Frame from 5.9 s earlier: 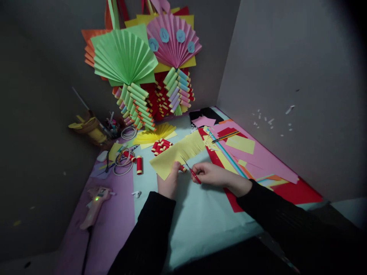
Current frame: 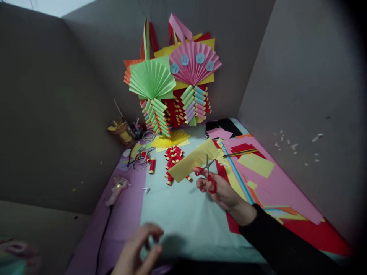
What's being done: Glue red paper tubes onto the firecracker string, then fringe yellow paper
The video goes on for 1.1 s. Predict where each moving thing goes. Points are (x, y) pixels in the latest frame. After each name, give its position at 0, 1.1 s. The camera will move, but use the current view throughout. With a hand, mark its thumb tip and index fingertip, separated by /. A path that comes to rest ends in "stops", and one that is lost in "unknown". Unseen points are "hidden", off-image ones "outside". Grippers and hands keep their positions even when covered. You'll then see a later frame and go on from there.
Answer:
red-handled scissors: (209, 174) (210, 163)
left hand: (165, 227)/(163, 216) (188, 164)/(190, 164)
right hand: (204, 183)/(196, 172) (210, 169)/(200, 164)

